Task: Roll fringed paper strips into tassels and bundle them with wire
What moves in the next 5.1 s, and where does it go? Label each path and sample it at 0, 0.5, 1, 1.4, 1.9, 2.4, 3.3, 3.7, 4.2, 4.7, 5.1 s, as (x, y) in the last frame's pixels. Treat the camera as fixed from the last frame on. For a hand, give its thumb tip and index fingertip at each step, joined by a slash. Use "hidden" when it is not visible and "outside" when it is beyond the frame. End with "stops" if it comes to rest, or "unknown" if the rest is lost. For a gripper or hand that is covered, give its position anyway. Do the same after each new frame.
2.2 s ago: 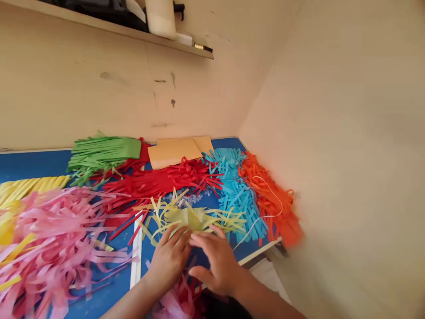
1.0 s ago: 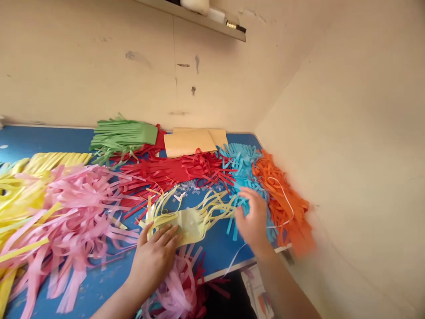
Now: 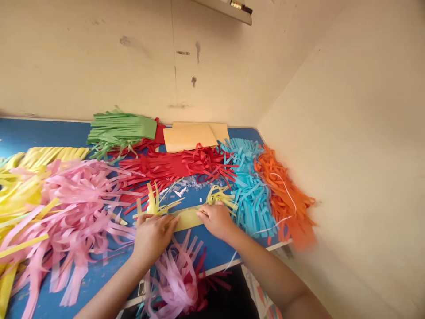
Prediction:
yellow fringed paper tassel: (187, 218) (187, 217) (189, 216) (187, 213) (184, 212) (184, 211) (187, 212) (188, 212) (190, 209) (188, 213) (191, 215)
left hand: (177, 218)/(174, 222) (175, 214)/(171, 220) (177, 226)/(180, 228) (174, 220)/(176, 223) (173, 213)/(168, 221) (171, 211)/(172, 211) (167, 220)/(171, 219) (174, 212)/(169, 216) (179, 214)/(184, 214) (179, 215)/(182, 216) (176, 219)/(174, 220)
right hand: (197, 212)/(199, 216) (197, 209)/(201, 212) (201, 214)/(200, 215) (200, 220)/(193, 213) (196, 206)/(200, 209) (197, 205)/(197, 205) (202, 209)/(204, 210) (202, 207)/(206, 209) (198, 209)/(200, 210) (194, 211)/(194, 213) (204, 213)/(209, 213)

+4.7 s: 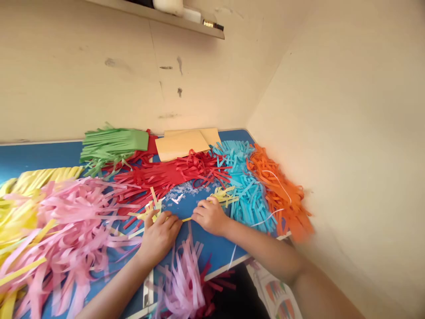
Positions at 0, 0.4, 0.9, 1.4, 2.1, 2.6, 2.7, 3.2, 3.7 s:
yellow fringed paper tassel: (187, 219) (190, 220) (191, 221) (187, 226) (186, 272) (148, 254) (160, 254) (181, 253) (183, 250)
left hand: (177, 222)/(181, 222) (175, 226)/(174, 228) (177, 227)/(189, 223) (175, 227)/(183, 226) (178, 251)/(186, 245) (138, 239)/(142, 234) (165, 229)/(163, 231) (184, 231)/(186, 231) (186, 237)/(188, 234)
right hand: (192, 216)/(193, 218) (203, 217)/(207, 217) (201, 217)/(201, 219) (191, 225)/(192, 224) (177, 249)/(181, 239) (199, 201)/(195, 201) (197, 203)/(194, 205) (190, 227)/(187, 227) (193, 231)/(191, 233)

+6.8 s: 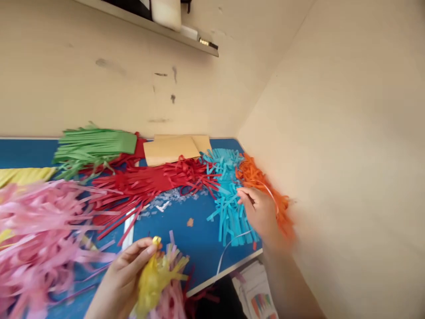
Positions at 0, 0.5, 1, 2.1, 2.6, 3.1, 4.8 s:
yellow fringed paper tassel: (155, 275) (156, 280) (157, 285) hidden (148, 302) stops
light green fringed paper tassel: hidden hidden hidden outside outside (24, 224) hidden
long white string: (247, 233) (254, 220) (229, 221) hidden (242, 205) stops
right hand: (249, 184)/(244, 183) (258, 181)/(258, 183) (191, 238)/(188, 246) unknown

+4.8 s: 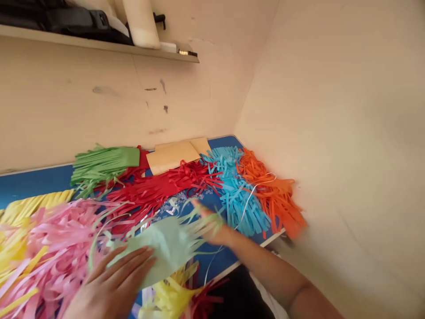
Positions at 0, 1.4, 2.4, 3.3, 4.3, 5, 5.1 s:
right hand: (193, 213)/(194, 204) (197, 223)/(202, 226) (198, 231)/(191, 229) (197, 220)/(202, 221) (188, 225)/(192, 224) (197, 219)/(202, 221) (198, 218)/(202, 219)

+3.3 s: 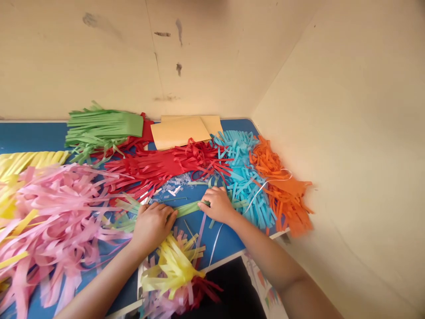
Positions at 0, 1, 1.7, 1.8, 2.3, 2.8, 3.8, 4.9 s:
light green fringed paper tassel: (188, 209) (185, 207) (185, 207) (185, 208) (186, 206) (184, 206) (189, 206) (185, 265)
left hand: (176, 211)/(171, 217) (179, 210)/(179, 212) (168, 212)/(166, 214) (168, 211)/(166, 214) (169, 214)/(177, 212) (176, 210)/(181, 210) (180, 212)/(185, 212) (176, 241)/(179, 239)
right hand: (199, 203)/(203, 206) (189, 208)/(193, 208) (199, 203)/(203, 205) (200, 202)/(204, 203) (196, 208)/(199, 209) (190, 205)/(191, 206) (195, 206)/(197, 209) (176, 238)/(180, 228)

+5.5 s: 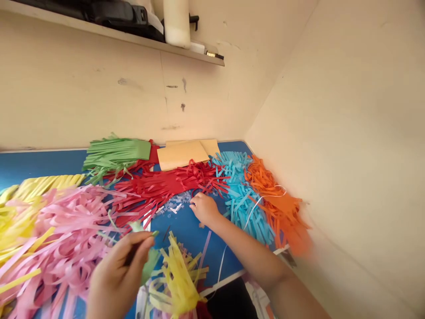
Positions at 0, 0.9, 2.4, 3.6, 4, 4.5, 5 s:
light green fringed paper tassel: (180, 260) (171, 245) (181, 243) hidden hidden (188, 258) (180, 278)
long white string: (255, 206) (255, 206) (255, 206) (253, 208) (263, 206) (222, 232) (195, 245)
small wire twist tie: hidden (187, 237) (192, 243) hidden hidden hidden hidden
right hand: (192, 204)/(190, 204) (190, 237)/(190, 238) (193, 243)/(193, 246) (261, 194)/(260, 201) (271, 197)/(263, 200) (235, 203)/(234, 207) (197, 246)/(194, 255)

